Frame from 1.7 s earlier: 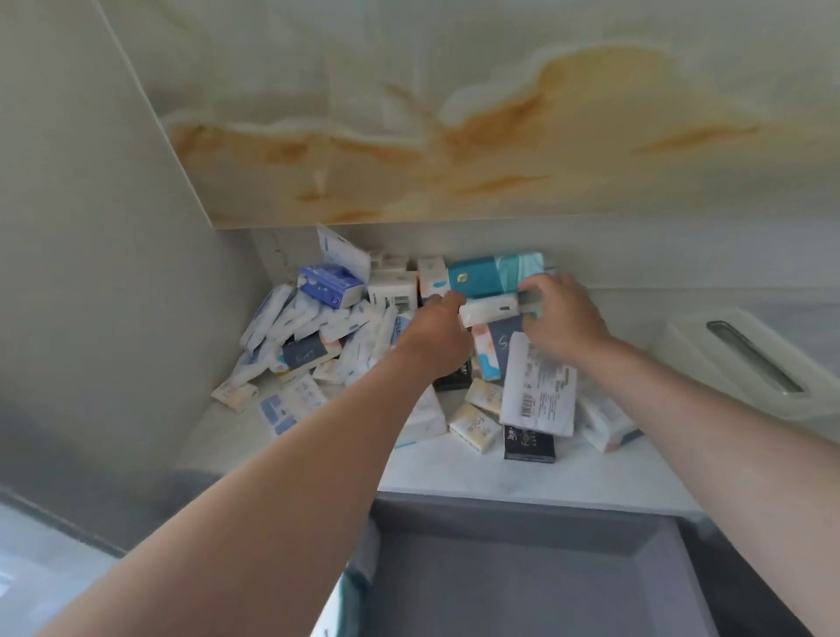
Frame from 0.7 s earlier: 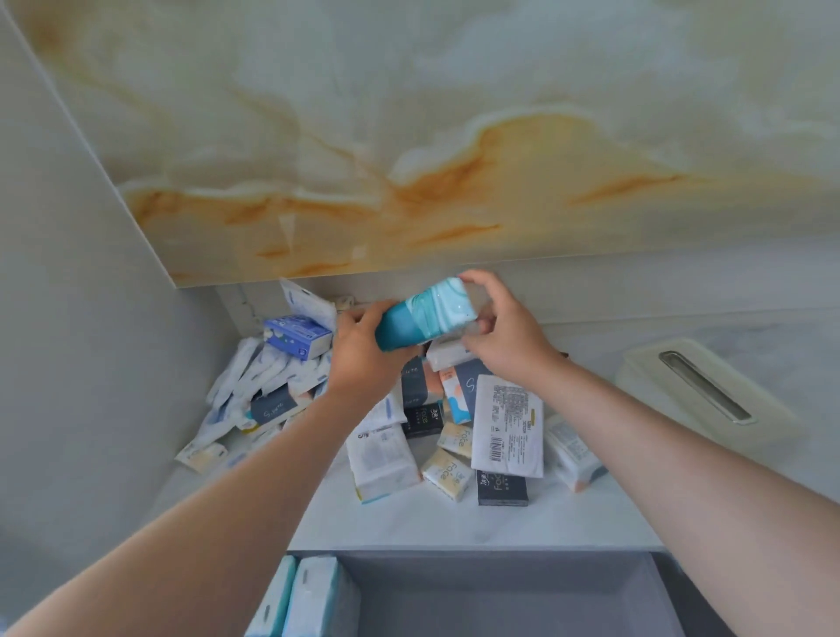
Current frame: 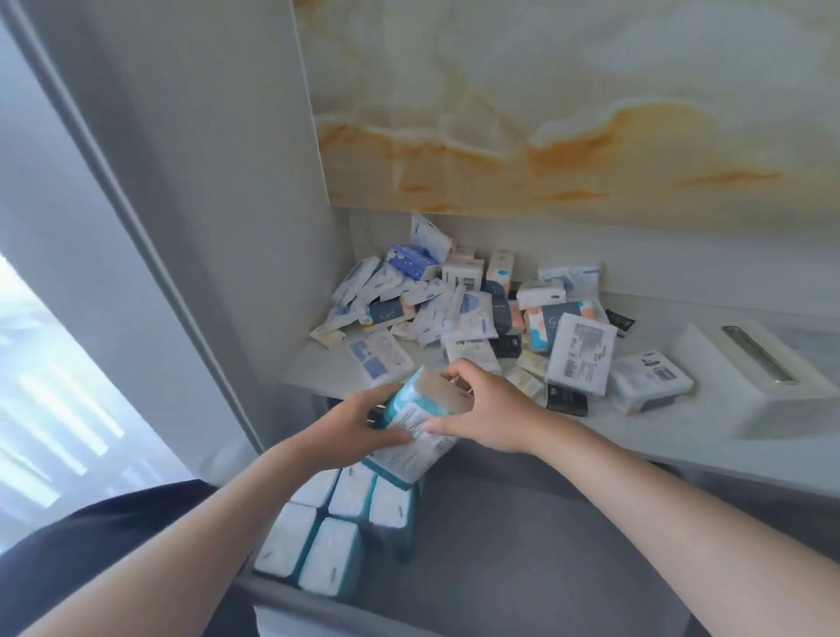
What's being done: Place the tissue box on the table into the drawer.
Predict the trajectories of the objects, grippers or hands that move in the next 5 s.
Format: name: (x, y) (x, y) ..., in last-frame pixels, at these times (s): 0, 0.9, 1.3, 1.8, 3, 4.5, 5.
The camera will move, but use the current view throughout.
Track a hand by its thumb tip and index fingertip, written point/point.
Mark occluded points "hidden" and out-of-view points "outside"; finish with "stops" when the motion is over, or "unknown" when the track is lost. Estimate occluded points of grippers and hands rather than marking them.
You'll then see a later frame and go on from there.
teal and white tissue pack: (417, 428) (404, 533) (371, 554) (367, 563) (378, 557) stops
blue, white and peach tissue pack: (472, 355) (472, 355) (472, 355) (472, 355) (471, 362) (449, 457) (449, 458)
left hand: (412, 435)/(415, 391) (343, 522)/(388, 496) (356, 509)/(381, 487) (362, 552)/(388, 484) (473, 388)/(460, 351) (423, 461)/(434, 434) (433, 461)/(431, 426)
right hand: (426, 429)/(436, 379) (421, 534)/(402, 443) (358, 595)/(373, 495) (376, 569)/(401, 486) (498, 387)/(481, 341) (451, 475)/(473, 461) (476, 489)/(467, 458)

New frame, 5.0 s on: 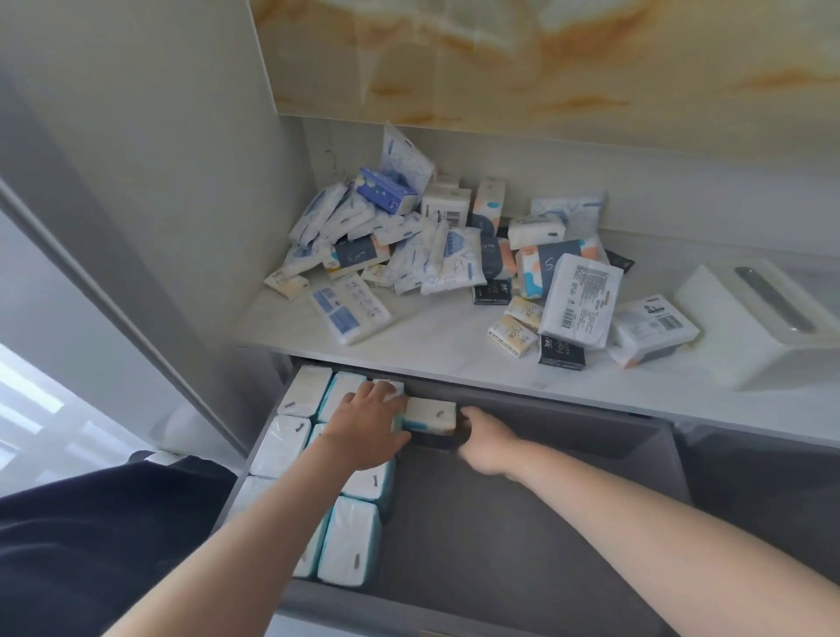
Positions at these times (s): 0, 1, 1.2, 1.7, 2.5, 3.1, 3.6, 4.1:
white tissue pack with barcode: (580, 301) (571, 294) (557, 271) (468, 309) (483, 356) (482, 553) stops
blue, white and peach tissue pack: (554, 265) (554, 265) (554, 266) (553, 267) (540, 273) (495, 436) (481, 452) (439, 446)
left hand: (412, 427)/(408, 388) (592, 302)/(560, 274) (607, 303)/(566, 268) (478, 348)/(457, 272) (487, 385)/(485, 333) (498, 574)/(500, 494) (468, 482)/(463, 407) (436, 479)/(435, 429)
right hand: (459, 452)/(449, 419) (609, 301)/(595, 279) (606, 300)/(580, 265) (560, 311)/(550, 277) (567, 306)/(572, 245) (521, 468)/(503, 403) (524, 485)/(478, 416) (464, 476)/(464, 440)

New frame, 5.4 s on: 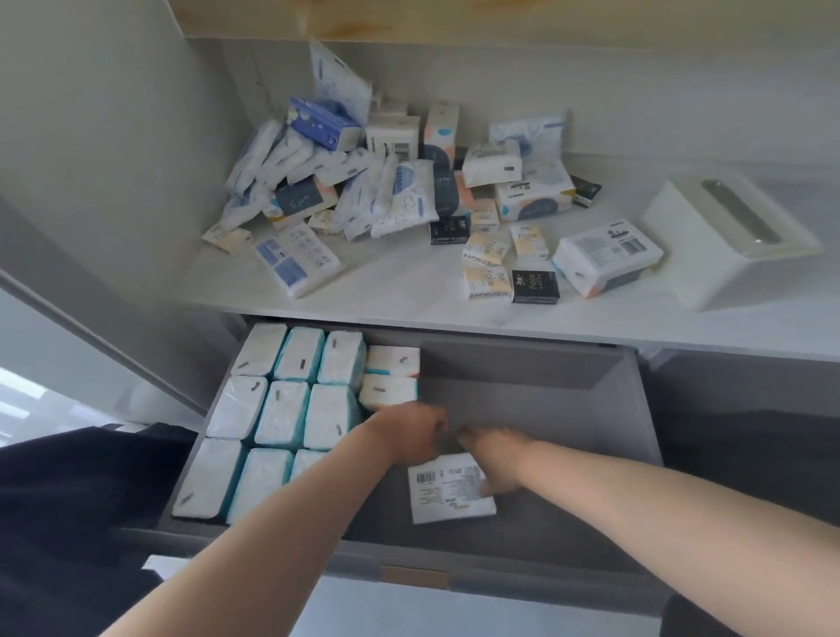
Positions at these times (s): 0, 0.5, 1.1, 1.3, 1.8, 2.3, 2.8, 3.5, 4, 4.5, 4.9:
white tissue pack with barcode: (450, 487) (457, 480) (512, 410) (511, 400) (559, 382) (559, 383) (565, 381) stops
blue, white and peach tissue pack: (606, 257) (606, 257) (606, 257) (606, 257) (606, 257) (606, 257) (604, 255) (563, 225) (418, 321) (408, 439) (381, 420)
left hand: (433, 443)/(436, 428) (445, 486)/(452, 441) (493, 449)/(499, 434) (486, 416)/(481, 394) (528, 402)/(542, 387) (531, 380)/(527, 361) (585, 258)/(580, 218) (573, 213)/(529, 198) (384, 292)/(386, 313) (361, 427)/(374, 386) (366, 426)/(362, 370)
right hand: (478, 490)/(458, 438) (487, 475)/(474, 433) (510, 418)/(526, 411) (545, 409)/(525, 389) (557, 408)/(560, 411) (585, 381)/(585, 387) (650, 252)/(642, 220) (609, 249)/(586, 202) (433, 317)/(434, 275) (408, 429)/(402, 388) (374, 443)/(385, 397)

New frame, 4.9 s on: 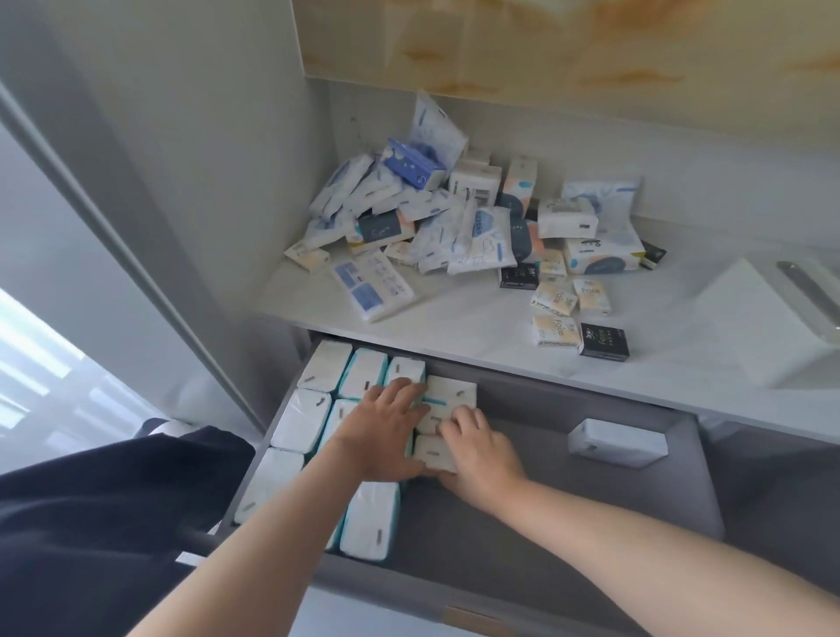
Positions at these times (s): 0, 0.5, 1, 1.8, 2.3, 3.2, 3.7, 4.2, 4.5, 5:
white tissue pack: (567, 218) (567, 218) (567, 218) (571, 215) (576, 218) (616, 481) (600, 469) (602, 455) (603, 463) (617, 469)
left hand: (430, 459)/(425, 401) (428, 454)/(436, 400) (524, 314)/(525, 297) (580, 237)/(566, 196) (575, 211)/(564, 202) (602, 480)/(594, 460) (592, 480)/(587, 447) (609, 474)/(605, 437) (603, 440)/(591, 416) (549, 304)/(560, 299)
right hand: (428, 477)/(442, 431) (455, 492)/(462, 404) (567, 307)/(549, 301) (599, 227)/(592, 200) (606, 237)/(609, 186) (661, 496)/(657, 470) (653, 472)/(639, 453) (652, 469)/(642, 441) (638, 473)/(623, 439) (622, 336)/(608, 323)

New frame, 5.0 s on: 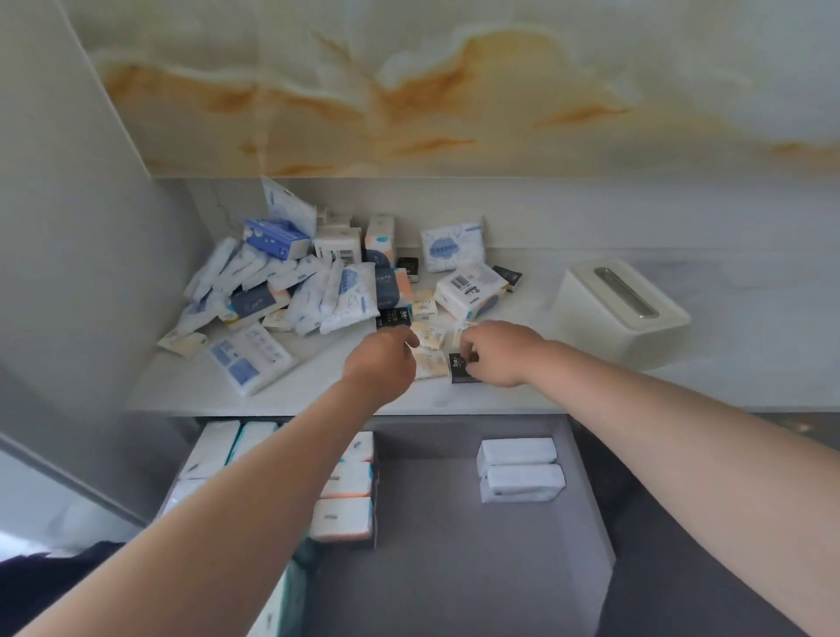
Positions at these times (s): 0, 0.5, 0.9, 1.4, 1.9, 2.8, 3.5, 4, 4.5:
blue, white and peach tissue pack: (470, 290) (472, 284) (472, 270) (399, 299) (327, 526) (324, 562) (322, 574) stops
blue, white and peach tissue pack: (255, 302) (255, 302) (255, 302) (255, 302) (255, 302) (255, 302) (255, 302) (255, 302) (238, 307)
left hand: (402, 348)/(415, 340) (461, 304)/(442, 270) (472, 299)/(440, 266) (408, 345)/(364, 295) (335, 517)/(338, 481) (317, 562)/(328, 492) (268, 454)/(286, 412) (223, 325)/(226, 305) (218, 335)/(226, 304)
right hand: (471, 363)/(462, 353) (478, 309)/(485, 285) (490, 282)/(481, 271) (422, 304)/(416, 296) (373, 506)/(350, 459) (347, 593)/(339, 493) (335, 455)/(324, 436) (276, 311)/(264, 307) (254, 304)/(245, 286)

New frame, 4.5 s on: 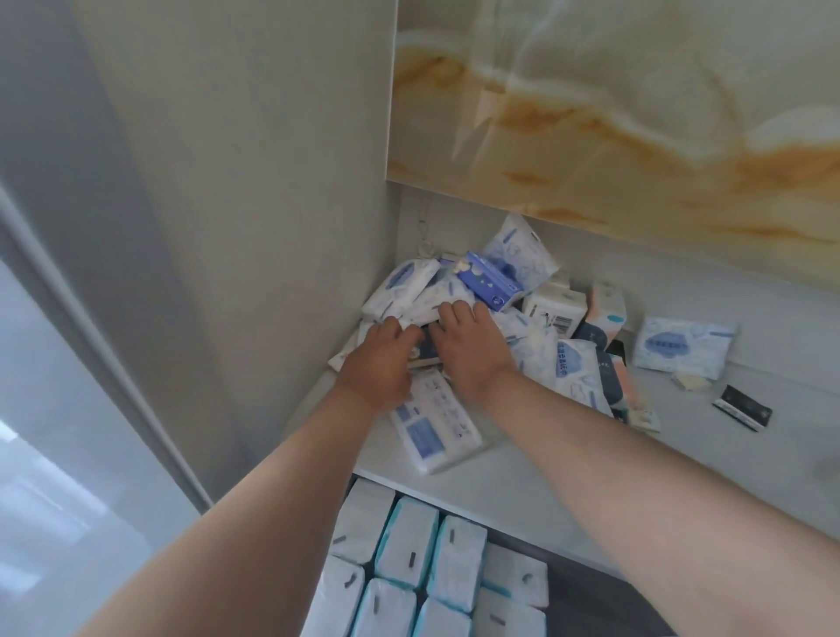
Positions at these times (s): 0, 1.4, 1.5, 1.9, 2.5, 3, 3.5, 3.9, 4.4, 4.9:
blue, white and peach tissue pack: (424, 345) outside outside outside outside outside outside outside outside outside
left hand: (399, 374)/(416, 339) outside/(555, 594) outside outside outside outside outside outside outside/(488, 620) outside/(503, 615)
right hand: (445, 349)/(439, 323) outside/(585, 614) outside outside outside outside outside outside outside outside

